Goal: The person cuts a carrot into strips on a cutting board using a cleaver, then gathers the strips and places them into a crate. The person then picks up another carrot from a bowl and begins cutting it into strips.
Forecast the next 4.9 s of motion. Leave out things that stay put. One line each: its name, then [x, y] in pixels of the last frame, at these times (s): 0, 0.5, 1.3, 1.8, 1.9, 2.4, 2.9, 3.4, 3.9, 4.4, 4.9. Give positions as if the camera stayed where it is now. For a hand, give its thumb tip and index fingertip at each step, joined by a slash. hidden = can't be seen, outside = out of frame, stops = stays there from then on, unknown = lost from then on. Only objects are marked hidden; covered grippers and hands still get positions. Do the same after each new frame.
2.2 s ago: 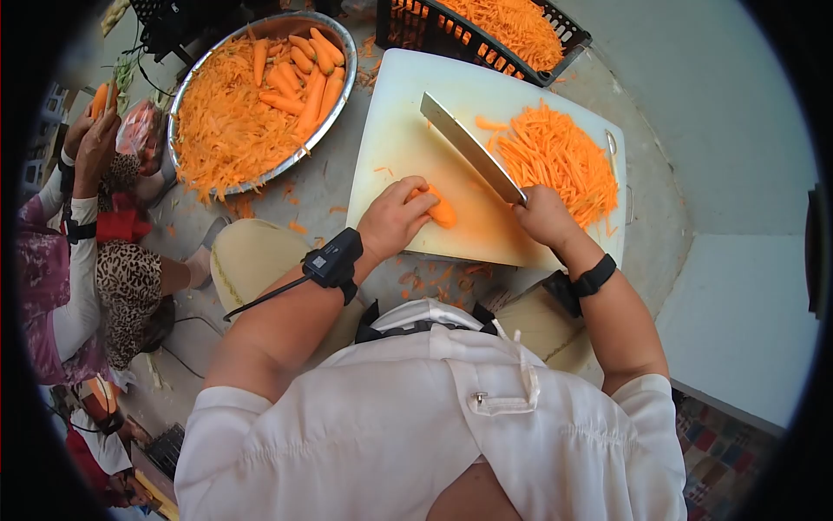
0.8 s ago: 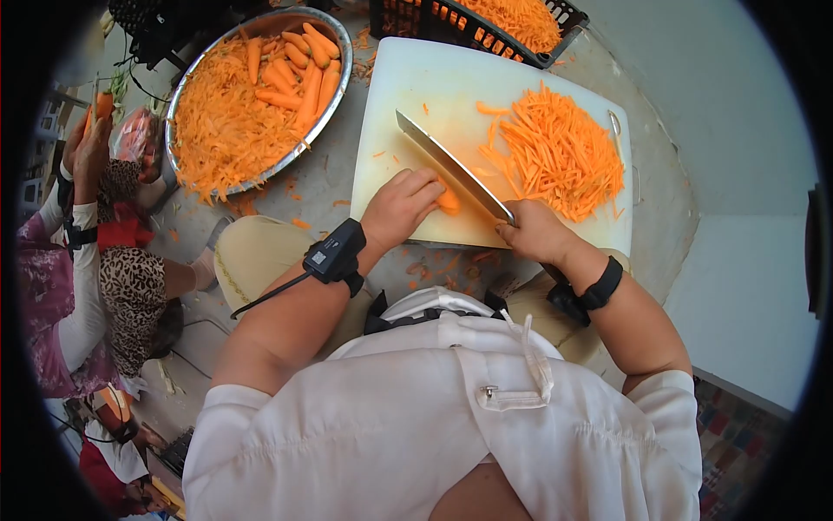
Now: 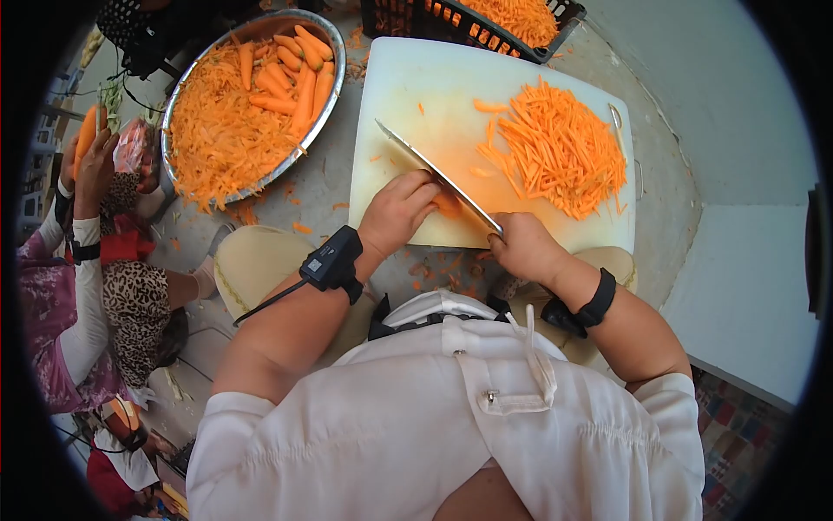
steel cleaver with wooden handle: [441, 180] [452, 180] [449, 174] [455, 175] [453, 175] [452, 170] [454, 149] [455, 172] [457, 177] [436, 164] [451, 174]
right hand: [493, 238]/[497, 238] [512, 244]/[514, 246] [514, 232]/[513, 235] [512, 241]/[513, 243] [514, 240]/[515, 242] [514, 228]/[514, 232] [489, 223]/[493, 230] [499, 239]/[506, 243] [504, 245]/[508, 248] [483, 231]/[488, 235] [501, 242]/[507, 245]

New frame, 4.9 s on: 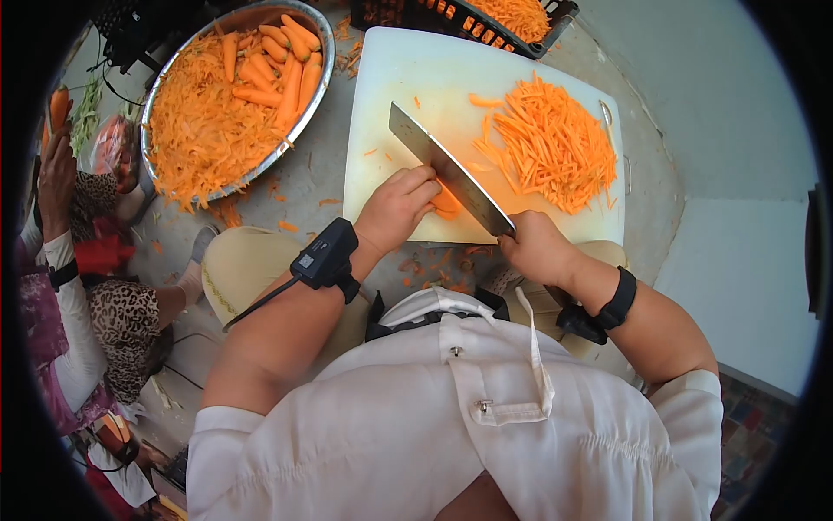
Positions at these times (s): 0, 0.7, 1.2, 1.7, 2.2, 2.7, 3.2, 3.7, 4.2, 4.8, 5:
steel cleaver with wooden handle: [450, 171] [446, 152] [432, 163] [448, 154] [444, 170] [448, 151] [443, 169] [445, 148] [440, 167] [445, 156] [442, 160]
right hand: [502, 239]/[507, 242] [491, 226]/[491, 227] [485, 230]/[488, 230] [488, 229]/[488, 234] [493, 235]/[500, 240] [485, 228]/[488, 233] [493, 238]/[502, 244] [483, 224]/[487, 229] [486, 240]/[496, 244] stops

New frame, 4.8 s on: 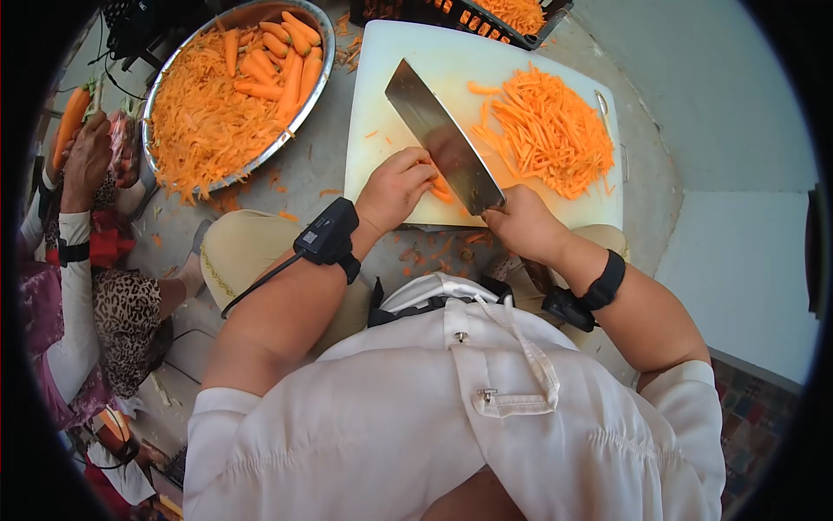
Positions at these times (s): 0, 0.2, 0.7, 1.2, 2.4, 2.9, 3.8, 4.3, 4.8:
steel cleaver with wooden handle: [445, 138] [442, 142] [434, 147] [447, 139] [436, 142] [432, 153] [428, 150] [422, 148] [428, 143]
right hand: [487, 215]/[490, 219] [487, 217]/[492, 223] [475, 215]/[487, 224] [482, 217]/[485, 216] [467, 215]/[473, 222] [473, 221]/[482, 223] [483, 215]/[492, 221] [467, 216]/[475, 220] [477, 213]/[486, 224]

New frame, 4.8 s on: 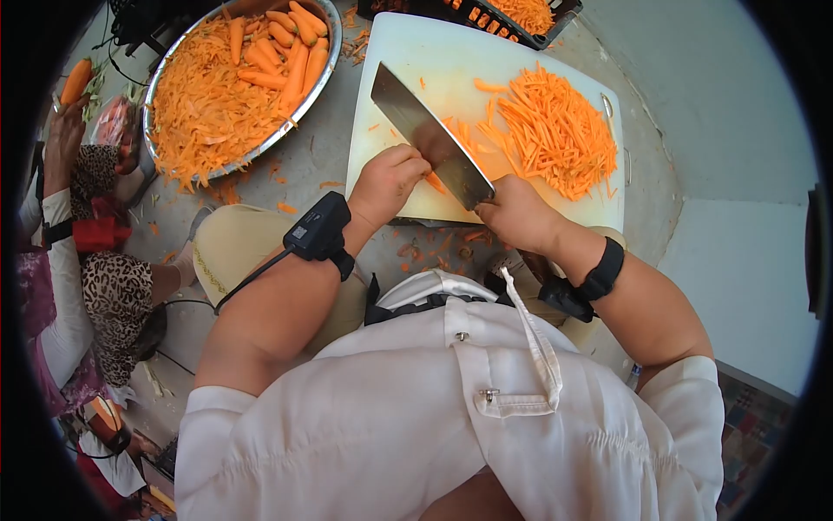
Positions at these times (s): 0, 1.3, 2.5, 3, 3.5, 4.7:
steel cleaver with wooden handle: [433, 137] [412, 144] [417, 150] [535, 134] [626, 173] [633, 185]
sliced carrot piece: [435, 180] [454, 154] [454, 159] [455, 163] [492, 143] hidden
left hand: [422, 176]/[426, 170] [416, 183]/[420, 175] [412, 201]/[403, 195] [437, 209]/[428, 141] [499, 170]/[478, 108] [627, 81]/[614, 83]
right hand: [480, 210]/[489, 220] [459, 214]/[468, 218] [464, 218]/[470, 221] [526, 213]/[529, 227] [609, 223]/[608, 233] [626, 220]/[627, 231]

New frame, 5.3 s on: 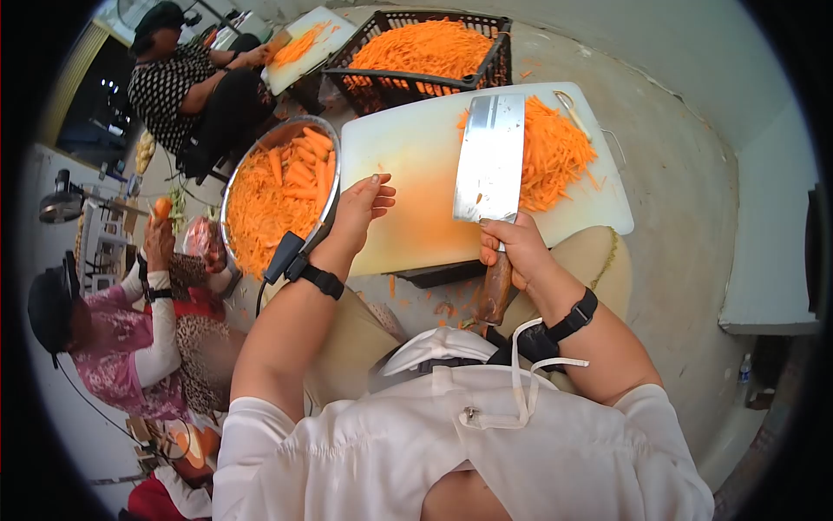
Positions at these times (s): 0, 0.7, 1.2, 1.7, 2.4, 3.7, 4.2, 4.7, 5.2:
steel cleaver with wooden handle: [491, 164] [424, 181] [430, 161] stops
large peeled carrot: [321, 185] [321, 185] [321, 185] [321, 183] [313, 178] [211, 171] [342, 227] [429, 252] [423, 245]
left hand: [376, 176]/[389, 178] [336, 215]/[342, 203] [276, 192]/[278, 189] [318, 194]/[313, 192] [315, 192]/[311, 191] [216, 165]/[217, 161] [309, 218]/[352, 200] [382, 280]/[410, 286] [453, 287]/[432, 217]
right hand: [484, 221]/[484, 218] [425, 225]/[429, 226] [401, 218]/[393, 196] [400, 238]/[384, 216] [399, 238]/[384, 216] [385, 227]/[373, 201] [359, 275]/[344, 195] [389, 289]/[398, 242] [377, 252]/[392, 214]

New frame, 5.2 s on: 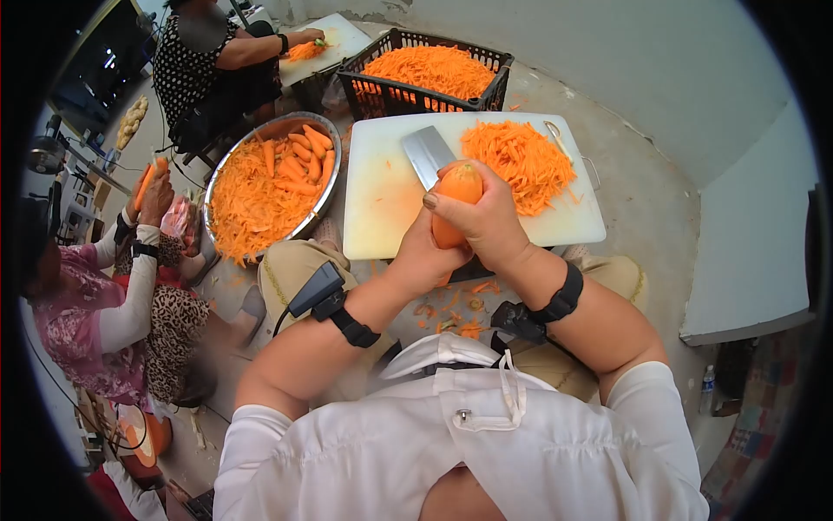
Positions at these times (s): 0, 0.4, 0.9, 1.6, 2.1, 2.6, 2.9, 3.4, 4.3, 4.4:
steel cleaver with wooden handle: [431, 159] [444, 169] [439, 172] [446, 95] [359, 209] [374, 196] [450, 111] [491, 89] [529, 90] [528, 94]
large peeled carrot: [453, 212] [396, 152] [388, 160] [386, 166] [403, 144] [395, 212] [397, 174] [396, 159] [447, 164] [451, 169]
left hand: [477, 249]/[460, 192] [417, 149]/[409, 141] [410, 163]/[398, 142] [409, 165]/[395, 150] [384, 143]/[406, 137] [408, 169]/[414, 164] [426, 186]/[416, 164] [387, 148]/[379, 144] [411, 175]/[409, 158] [425, 198]/[419, 170]
right hand: [429, 202]/[440, 177] [481, 215]/[485, 205] [463, 212]/[466, 203] [479, 168]/[470, 150] [464, 191]/[445, 158] [470, 179]/[457, 155] [491, 156]/[488, 149] [490, 154]/[492, 163] [511, 131]/[511, 145] [511, 133]/[511, 146]

